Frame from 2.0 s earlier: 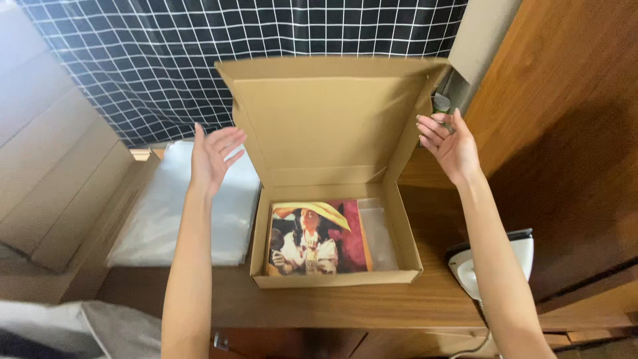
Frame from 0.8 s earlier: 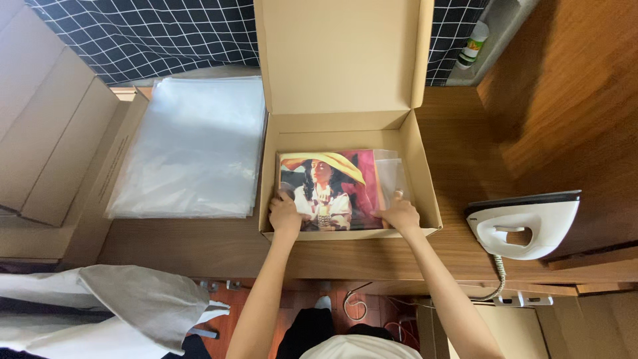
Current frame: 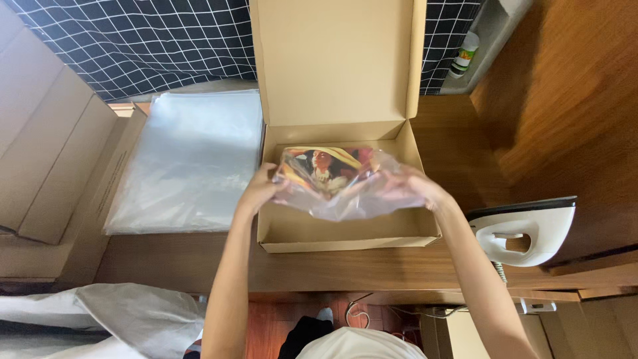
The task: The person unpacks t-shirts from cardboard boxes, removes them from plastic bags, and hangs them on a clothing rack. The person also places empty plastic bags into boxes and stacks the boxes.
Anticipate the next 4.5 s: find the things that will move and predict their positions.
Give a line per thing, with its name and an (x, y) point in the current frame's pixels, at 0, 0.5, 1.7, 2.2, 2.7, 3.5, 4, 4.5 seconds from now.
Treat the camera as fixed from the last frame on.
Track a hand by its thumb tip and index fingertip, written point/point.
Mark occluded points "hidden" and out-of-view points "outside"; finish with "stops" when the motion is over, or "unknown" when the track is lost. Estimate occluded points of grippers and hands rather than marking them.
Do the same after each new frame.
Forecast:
orange printed t-shirt: (328, 174) (331, 177) (317, 199) (322, 194) (328, 196) (338, 200) stops
clear plastic zip bag: (344, 185) (342, 199) (342, 224) (355, 224) (365, 227) (358, 223) stops
left hand: (294, 185)/(284, 170) (265, 181)/(276, 179) (266, 221)/(286, 239) (292, 214)/(307, 222) (300, 213)/(314, 227) (266, 212)/(285, 220) (263, 223)/(270, 214) (334, 230)/(332, 213)
right hand: (406, 175)/(382, 162) (420, 191)/(411, 164) (276, 227)/(281, 225) (314, 222)/(319, 227) (317, 228)/(321, 231) (465, 235)/(466, 236) (369, 233)/(368, 228) (351, 244)/(364, 234)

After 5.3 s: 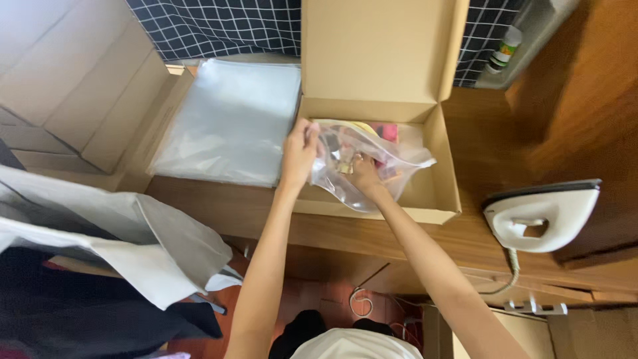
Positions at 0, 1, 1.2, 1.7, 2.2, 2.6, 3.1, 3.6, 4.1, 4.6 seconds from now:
orange printed t-shirt: (357, 152) (351, 145) (347, 134) (406, 157) (485, 206) (606, 212) outside (554, 238) (463, 320) outside
clear plastic zip bag: (364, 168) (389, 206) (395, 207) (434, 210) (354, 166) (355, 152) (346, 187) (359, 201) stops
left hand: (318, 131)/(322, 133) (305, 124)/(295, 131) (300, 103)/(309, 121) (313, 110)/(313, 111) (244, 127)/(254, 127) (240, 136)/(240, 135) (291, 147)/(268, 138) (308, 169)/(301, 155) (366, 347)/(404, 358) outside
right hand: (344, 177)/(356, 164) (368, 150)/(384, 144) (379, 148)/(384, 130) (442, 161)/(438, 148) (534, 209)/(539, 195) (536, 210)/(537, 200) (534, 262)/(530, 250) (495, 346)/(489, 331) (463, 334)/(454, 321) outside

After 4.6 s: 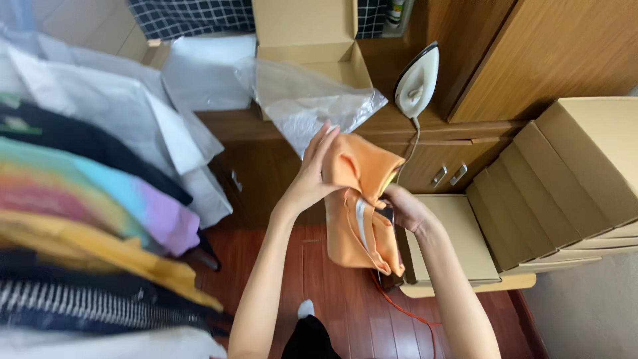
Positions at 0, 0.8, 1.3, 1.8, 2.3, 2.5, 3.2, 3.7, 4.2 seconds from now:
orange printed t-shirt: (362, 199) outside outside hidden hidden hidden hidden hidden hidden
left hand: (354, 187)/(342, 132) outside outside unknown
right hand: (375, 193)/(368, 194) outside/(367, 339) outside unknown

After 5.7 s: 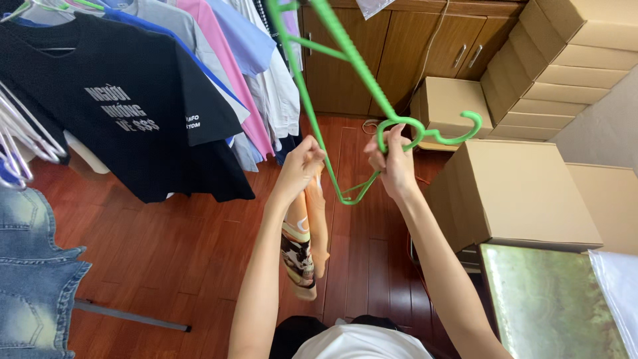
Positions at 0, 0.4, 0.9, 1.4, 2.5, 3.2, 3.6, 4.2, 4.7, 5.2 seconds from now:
orange printed t-shirt: (304, 234) (321, 239) (333, 255) (328, 215) (365, 227) (351, 209) (349, 213) (326, 217) (329, 204) (333, 214)
green plastic hanger: (359, 105) (372, 115) (363, 126) (347, 168) (390, 155) (385, 149) (381, 148) (352, 150) (348, 141) (367, 153)
left hand: (328, 152)/(319, 158) (327, 153)/(324, 177) (325, 147)/(327, 171) (274, 139)/(292, 154) (318, 202)/(314, 192) (298, 169)/(299, 166) (298, 150)/(294, 154) (277, 138)/(277, 145) (258, 143)/(258, 149) (270, 146)/(268, 151)
right hand: (399, 126)/(366, 152) (404, 131)/(380, 167) (389, 130)/(372, 171) (356, 164)/(362, 189) (406, 138)/(421, 159) (400, 139)/(414, 159) (387, 143)/(406, 169) (383, 171)/(375, 163) (386, 166)/(384, 165) (394, 136)/(387, 147)

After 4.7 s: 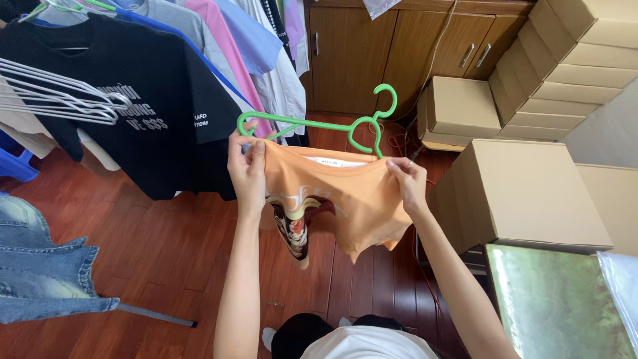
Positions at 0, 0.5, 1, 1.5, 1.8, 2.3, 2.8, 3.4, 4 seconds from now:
orange printed t-shirt: (331, 201) (335, 212) (359, 205) (342, 212) (339, 208) (313, 195) (327, 201) (326, 206) (312, 210)
green plastic hanger: (351, 140) (369, 152) (396, 143) (366, 153) (361, 157) (287, 134) (334, 145) (351, 147) (316, 151)
left hand: (262, 141)/(261, 147) (273, 144)/(271, 149) (290, 156)/(288, 158) (331, 155)/(333, 152) (315, 163)/(313, 149) (238, 151)/(238, 154) (269, 163)/(267, 159) (233, 175)/(238, 173) (236, 177)/(235, 177)
right hand: (389, 164)/(387, 164) (397, 135)/(390, 146) (409, 123)/(411, 135) (363, 150)/(377, 145) (354, 147)/(373, 156) (404, 150)/(410, 144) (369, 153)/(365, 147) (381, 157)/(382, 154) (348, 164)/(346, 161)

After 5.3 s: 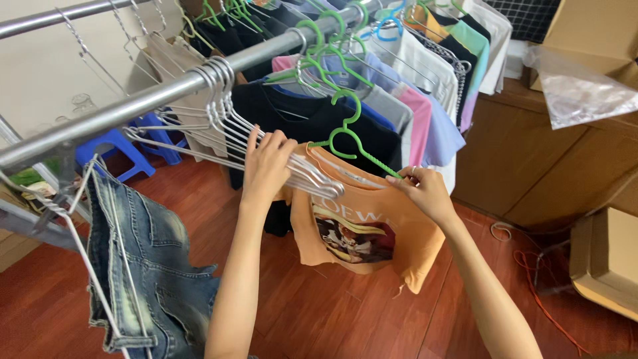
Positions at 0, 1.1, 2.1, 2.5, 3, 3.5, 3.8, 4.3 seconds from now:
orange printed t-shirt: (361, 219) (304, 180) (312, 178) (312, 178) hidden hidden hidden hidden
green plastic hanger: (345, 148) (279, 98) (269, 105) (269, 105) hidden hidden hidden hidden
bunch of white wire hangers: (234, 145) (200, 153) (235, 148) (235, 148) hidden hidden hidden hidden
left hand: (291, 162)/(294, 148) (284, 158)/(269, 169) (333, 149)/(343, 150) (490, 156)/(497, 154) (544, 117)/(549, 117) (588, 88)/(591, 88) (591, 82)/(592, 81) (569, 82)/(570, 82)
right hand: (390, 184)/(396, 183) (317, 130)/(325, 131) (413, 148)/(409, 148) (565, 167)/(551, 167) (606, 139)/(593, 140) (625, 112)/(615, 115) (617, 113)/(611, 118) (578, 112)/(578, 123)

